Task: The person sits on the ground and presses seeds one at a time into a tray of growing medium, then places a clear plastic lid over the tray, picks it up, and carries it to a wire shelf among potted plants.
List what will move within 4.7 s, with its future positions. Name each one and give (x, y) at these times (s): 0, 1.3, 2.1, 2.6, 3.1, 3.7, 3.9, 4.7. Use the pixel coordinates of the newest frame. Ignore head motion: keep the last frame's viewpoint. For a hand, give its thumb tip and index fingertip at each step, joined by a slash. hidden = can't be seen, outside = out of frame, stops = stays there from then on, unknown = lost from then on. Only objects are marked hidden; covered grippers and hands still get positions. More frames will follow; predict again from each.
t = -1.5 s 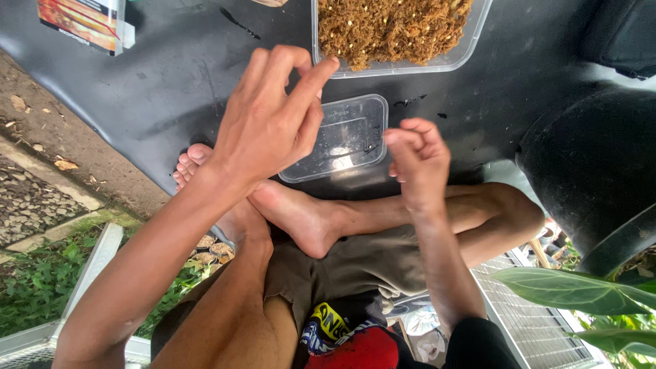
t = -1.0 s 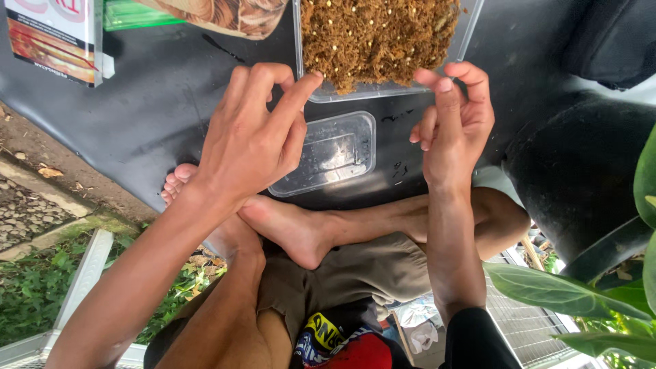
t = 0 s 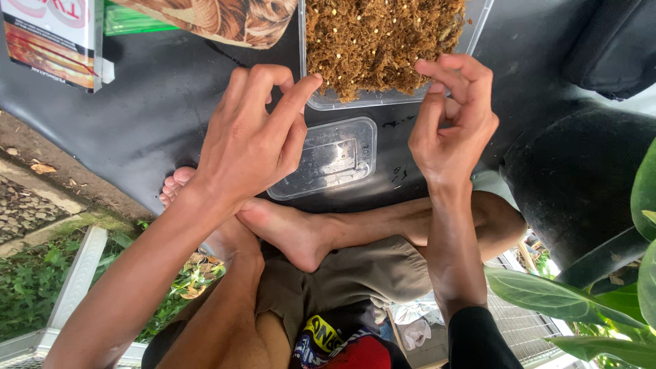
left hand: (296, 116)/(315, 78) (300, 133)/(316, 110) (290, 128)/(314, 92) (288, 114)/(313, 79) stops
right hand: (442, 83)/(447, 67) (357, 163)/(366, 160) (467, 101)/(470, 88) (472, 50)/(486, 37) (451, 55)/(456, 30) (456, 56)/(452, 33) (466, 51)/(468, 26) (454, 57)/(461, 27)

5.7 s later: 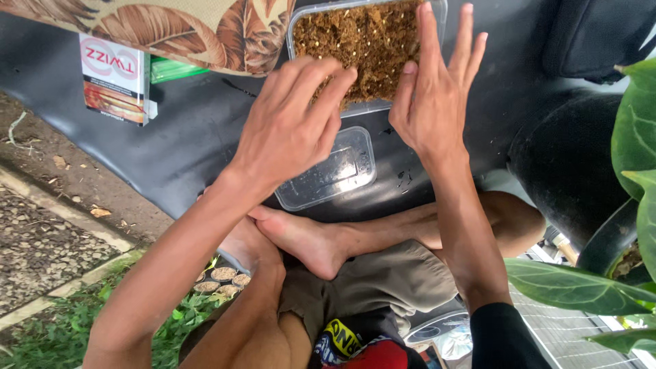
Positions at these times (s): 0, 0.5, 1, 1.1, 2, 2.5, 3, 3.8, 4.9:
clear plastic tray of brown growing medium: (367, 53) (367, 53) (367, 53) (367, 53) (367, 53) (367, 53) (351, 54) (343, 143) (331, 152)
clear plastic lid: (325, 169) (325, 169) (325, 169) (325, 169) (318, 168) (363, 198) (388, 180) (351, 137) (330, 153)
left hand: (334, 106)/(349, 70) (329, 72)/(346, 29) (319, 76)/(339, 28) (306, 84)/(325, 35) (270, 178)/(252, 148) (269, 122)/(253, 92) (293, 85)/(285, 53) (281, 134)/(272, 96) (275, 120)/(277, 106)
right hand: (415, 66)/(431, 10) (411, 66)/(421, 12) (408, 71)/(417, 24) (394, 86)/(405, 38) (374, 169)/(376, 153) (417, 192)/(413, 185) (432, 180)/(445, 163) (406, 123)/(413, 100) (387, 119)/(384, 102)

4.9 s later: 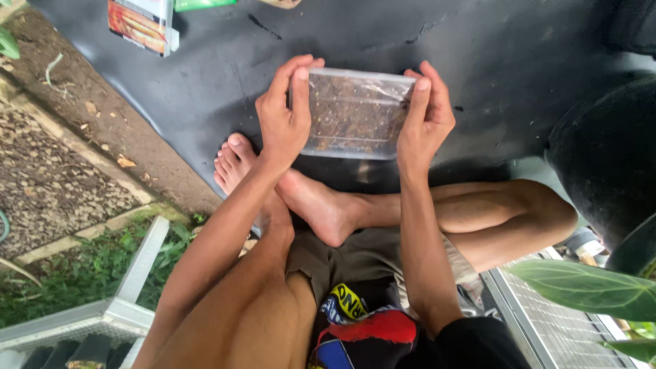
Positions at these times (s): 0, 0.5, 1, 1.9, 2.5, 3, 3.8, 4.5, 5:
clear plastic tray of brown growing medium: (356, 116) (353, 116) (353, 116) (353, 116) (353, 116) (354, 114) (332, 168) (367, 133) (346, 161)
clear plastic lid: (356, 113) (355, 116) (353, 114) (353, 112) (356, 113) (355, 113) (324, 181) (363, 146) (342, 170)
left hand: (301, 72)/(304, 58) (349, 121)/(350, 79) (347, 116)/(348, 73) (348, 122)/(334, 70) (297, 76)/(277, 35) (288, 70)/(305, 53) (331, 74)/(336, 77) (325, 67)/(338, 82) (340, 107)/(341, 113)
right hand: (422, 85)/(421, 67) (351, 125)/(368, 86) (348, 120)/(367, 80) (343, 120)/(386, 78) (412, 87)/(439, 52) (431, 87)/(405, 72) (366, 93)/(378, 121) (461, 52)/(411, 84) (395, 88)/(378, 98)

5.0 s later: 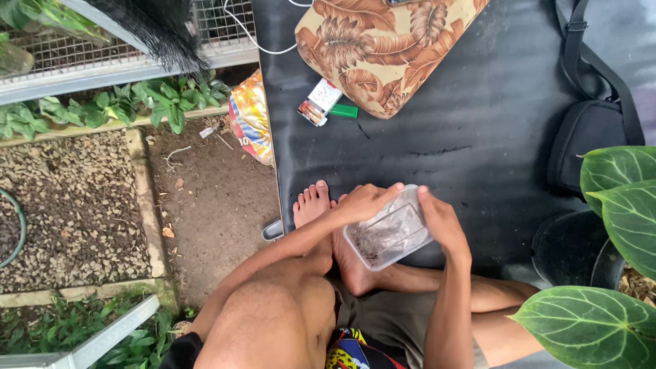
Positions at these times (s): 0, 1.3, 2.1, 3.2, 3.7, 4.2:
clear plastic tray of brown growing medium: (391, 229) (404, 211) (394, 220) (402, 174) (441, 212) (407, 197)
clear plastic lid: (391, 227) (403, 208) (395, 218) (404, 170) (441, 203) (410, 182)
left hand: (396, 188)/(390, 203) (368, 162)/(384, 187) (394, 161)/(388, 187) (352, 128)/(368, 130) (386, 154)/(407, 144) (289, 125)/(330, 100)
right hand: (430, 188)/(415, 202) (444, 202)/(423, 222) (440, 186)/(416, 196) (464, 186)/(436, 167) (523, 232)/(487, 199) (580, 221)/(512, 174)

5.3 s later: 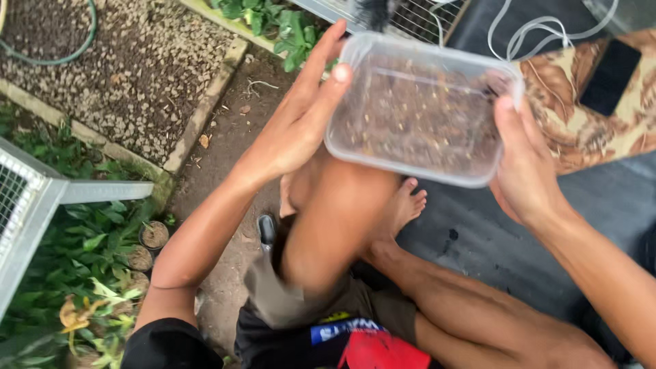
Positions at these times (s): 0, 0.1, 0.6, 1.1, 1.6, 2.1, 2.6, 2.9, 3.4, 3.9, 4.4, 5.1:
clear plastic tray of brown growing medium: (422, 111) (429, 115) (422, 158) (439, 190) (421, 269) outside (191, 356) (107, 336) (62, 245) (65, 92) (118, 62) (236, 44)
clear plastic lid: (422, 109) (429, 113) (422, 157) (441, 190) (423, 270) outside (192, 358) (107, 337) (62, 245) (64, 91) (119, 61) (236, 43)
left hand: (342, 76)/(336, 24) (381, 84)/(368, 27) (387, 130)/(381, 97) (421, 126)/(428, 120) (466, 214)/(472, 222) (401, 365)/(400, 364) outside (183, 343)/(189, 345) (55, 317)/(84, 318) (15, 131)/(21, 127) (53, 56)/(81, 57) outside/(220, 10)
right hand: (508, 110)/(488, 84) (507, 104)/(491, 78) (462, 165)/(488, 139) (492, 231)/(516, 222) outside outside (24, 316)/(59, 305) outside (12, 200)/(38, 215) (78, 27)/(83, 19) (165, 33)/(186, 27) (264, 82)/(288, 85)

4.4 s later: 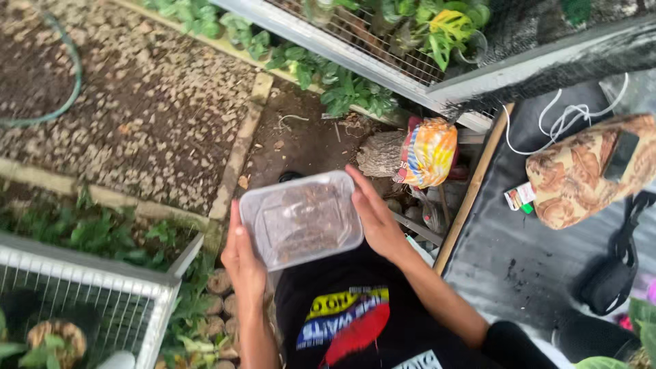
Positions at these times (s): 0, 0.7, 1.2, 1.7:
clear plastic tray of brown growing medium: (302, 219) (358, 152) (481, 38) (494, 16)
clear plastic lid: (302, 218) (358, 152) (488, 36) (496, 15)
left hand: (241, 229)/(237, 207) (324, 118)/(329, 114) outside outside
right hand: (355, 195)/(349, 170) (390, 185)/(396, 174) (493, 59)/(505, 65) (501, 38)/(508, 47)

